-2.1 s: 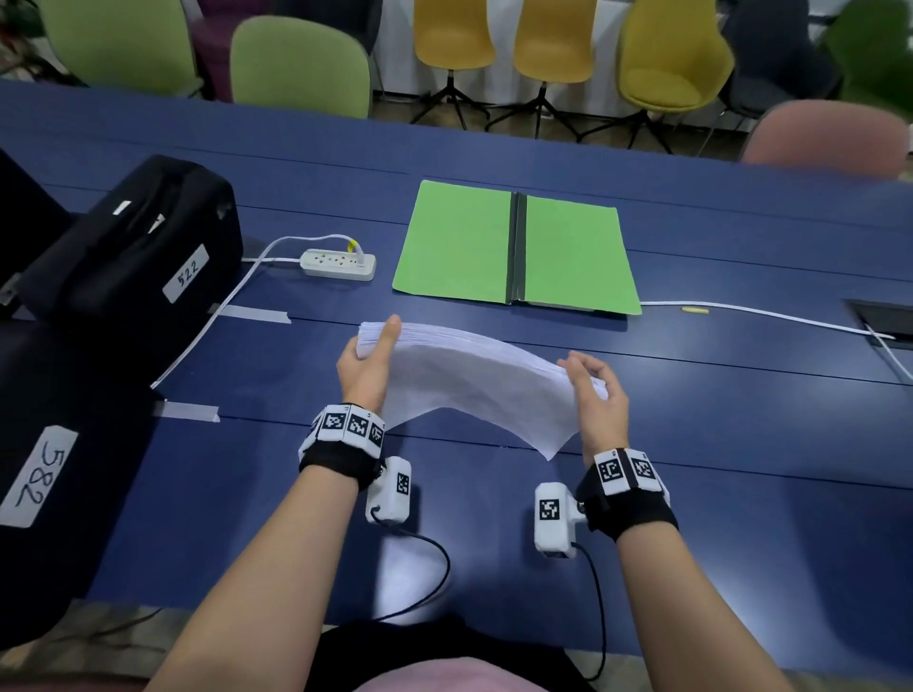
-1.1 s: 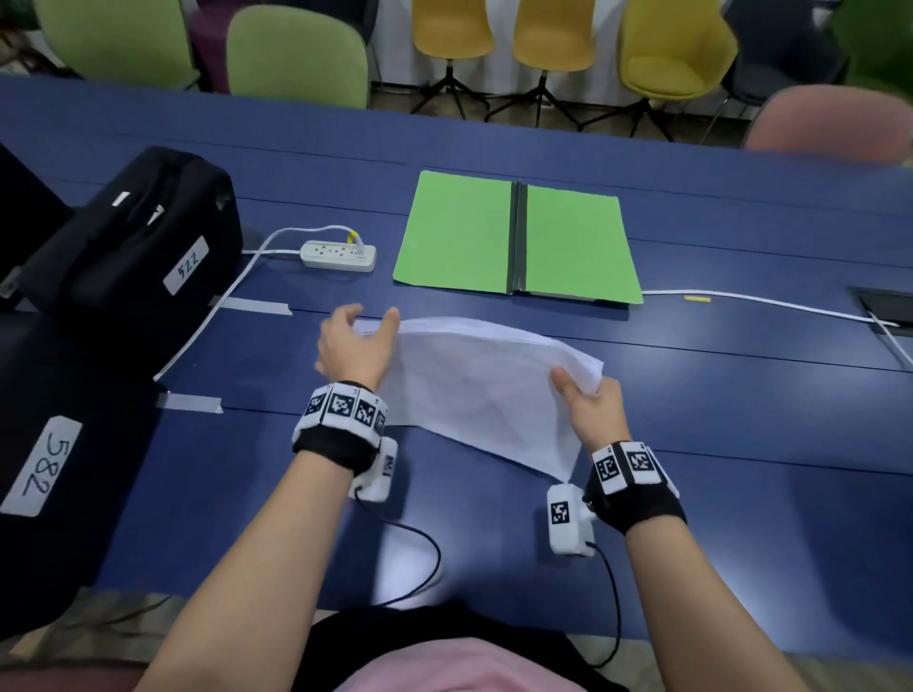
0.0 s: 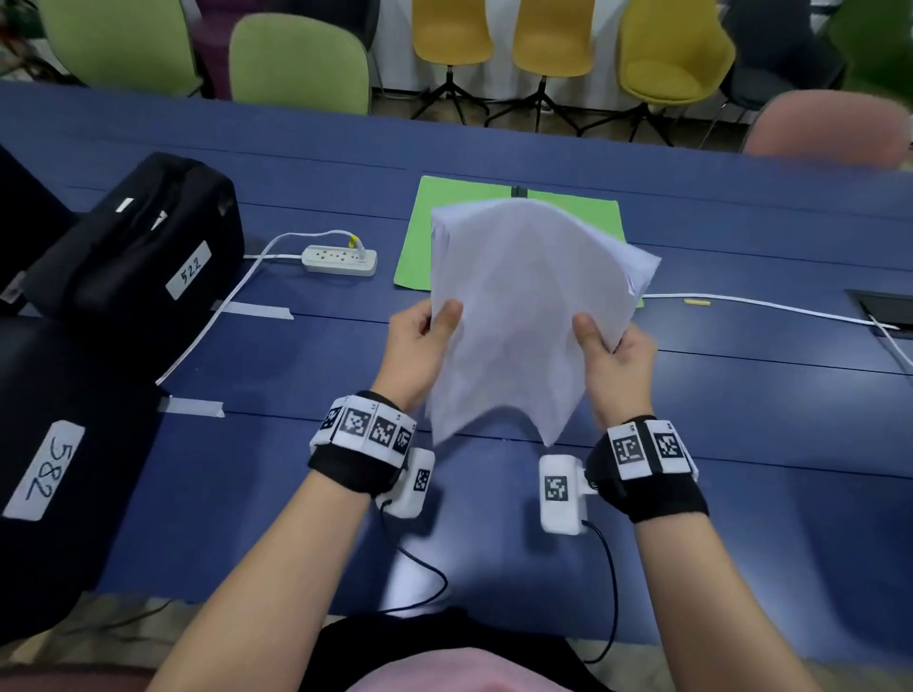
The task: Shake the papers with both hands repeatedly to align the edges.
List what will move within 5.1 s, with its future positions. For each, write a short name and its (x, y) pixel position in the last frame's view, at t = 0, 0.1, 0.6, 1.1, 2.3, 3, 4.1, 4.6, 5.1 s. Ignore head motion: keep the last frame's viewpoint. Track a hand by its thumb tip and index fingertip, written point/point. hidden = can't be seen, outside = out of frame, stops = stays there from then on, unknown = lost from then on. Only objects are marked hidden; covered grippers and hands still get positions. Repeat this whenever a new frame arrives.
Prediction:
stack of white papers: (521, 314) (521, 302) (510, 361) (505, 349) (480, 357) (485, 319) (487, 377) (508, 370) (520, 357)
left hand: (456, 299)/(462, 328) (466, 287)/(470, 315) (452, 278)/(442, 313) (447, 255)/(426, 303) (383, 294)/(391, 286) (400, 330)/(397, 320) (401, 322)/(396, 352) (501, 338)/(473, 337) (450, 325)/(449, 335)
right hand: (577, 318)/(574, 323) (570, 309)/(567, 318) (581, 312)/(563, 332) (566, 311)/(553, 313) (595, 382)/(594, 384) (566, 340)/(576, 329) (541, 382)/(548, 376) (543, 313)/(565, 346) (582, 344)/(574, 345)

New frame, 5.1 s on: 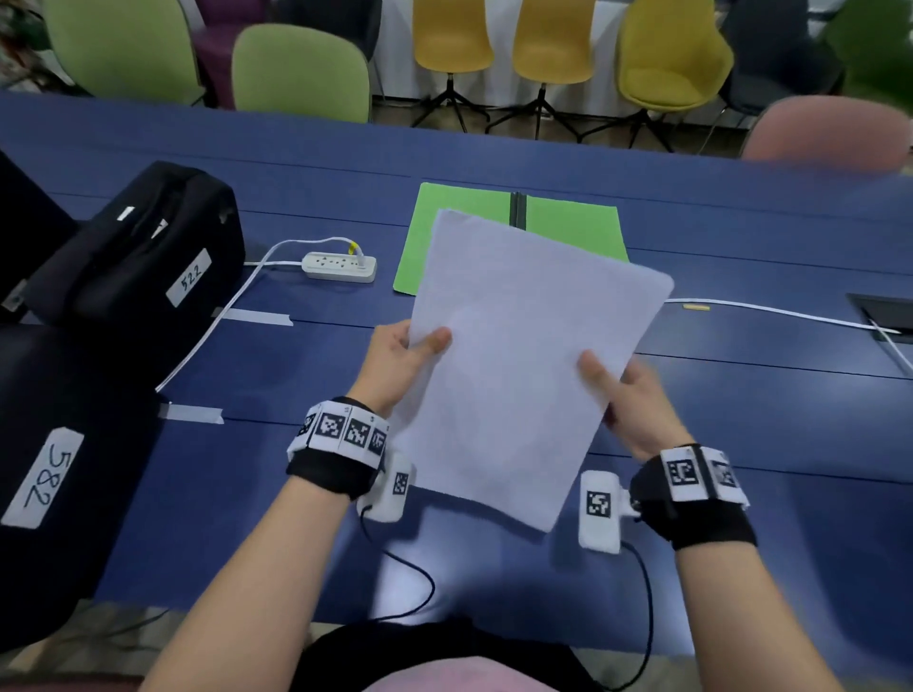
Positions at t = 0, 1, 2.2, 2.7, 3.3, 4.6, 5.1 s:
stack of white papers: (516, 364) (504, 376) (506, 375) (507, 387) (489, 390) (519, 371) (521, 364)
left hand: (447, 332)/(446, 342) (455, 295)/(447, 340) (497, 314)/(461, 350) (374, 358)/(377, 358) (414, 348)/(409, 357) (480, 335)/(478, 320) (478, 284)/(475, 314)
right hand: (578, 350)/(571, 352) (587, 312)/(556, 325) (548, 330)/(552, 307) (608, 345)/(599, 346) (566, 384)/(566, 378) (556, 373)/(561, 361) (575, 319)/(571, 337)

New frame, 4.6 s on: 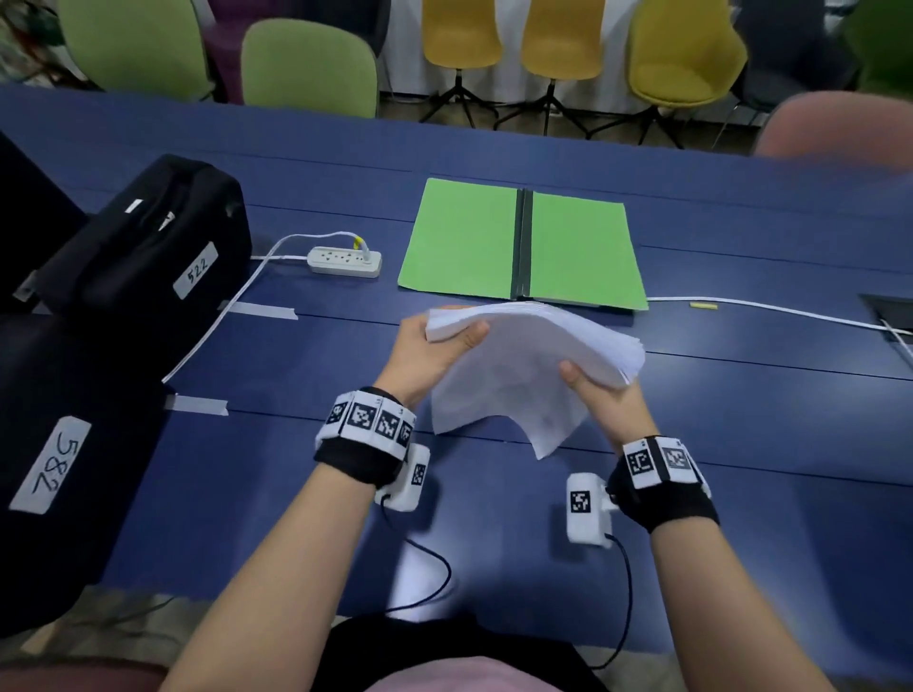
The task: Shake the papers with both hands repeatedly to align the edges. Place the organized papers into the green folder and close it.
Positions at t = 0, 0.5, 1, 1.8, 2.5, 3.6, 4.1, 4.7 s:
stack of white papers: (521, 365) (523, 358) (517, 362) (512, 357) (511, 360) (429, 413) (434, 418) (413, 410)
green folder with black spine: (522, 244) (522, 244) (522, 244) (522, 244) (522, 244) (522, 244) (512, 229) (516, 280)
left hand: (482, 329)/(480, 314) (480, 278)/(477, 309) (470, 286)/(453, 335) (467, 285)/(466, 317) (475, 341)/(472, 342) (370, 396)/(355, 411) (373, 401)/(354, 415) (349, 391)/(349, 402)
right hand: (558, 369)/(563, 356) (578, 314)/(573, 332) (566, 320)/(555, 354) (581, 313)/(556, 329) (542, 362)/(558, 353) (539, 355)/(527, 349) (547, 299)/(534, 273) (545, 360)/(532, 351)

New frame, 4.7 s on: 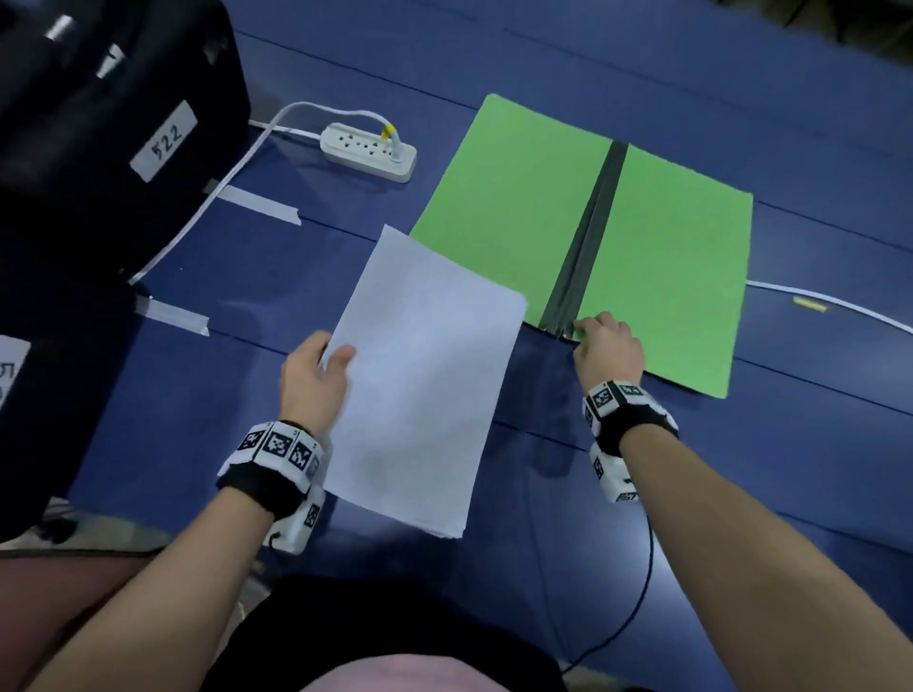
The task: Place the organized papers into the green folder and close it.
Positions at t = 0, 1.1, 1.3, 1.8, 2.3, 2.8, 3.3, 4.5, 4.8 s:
stack of white papers: (421, 382) (429, 441) (467, 441) (556, 477) (594, 483) (588, 467) (565, 456) (630, 564) hidden
green folder with black spine: (588, 240) (514, 441) (508, 453) (508, 453) (508, 453) (487, 429) (481, 432) (571, 513) (589, 486)
left hand: (347, 348)/(345, 360) (364, 377)/(366, 386) (392, 384)/(387, 404) (508, 422)/(507, 403) (543, 435)/(512, 414) (360, 432)/(286, 389) (355, 430)/(304, 378) (483, 491)/(496, 434) (483, 455)/(458, 421)
right hand: (592, 344)/(579, 326) (529, 516)/(540, 463) (545, 450)/(562, 423) (610, 473)/(594, 442) (629, 486)/(637, 472) (639, 478)/(655, 475) (619, 478)/(631, 468) (572, 388)/(581, 365) (662, 478)/(678, 453)

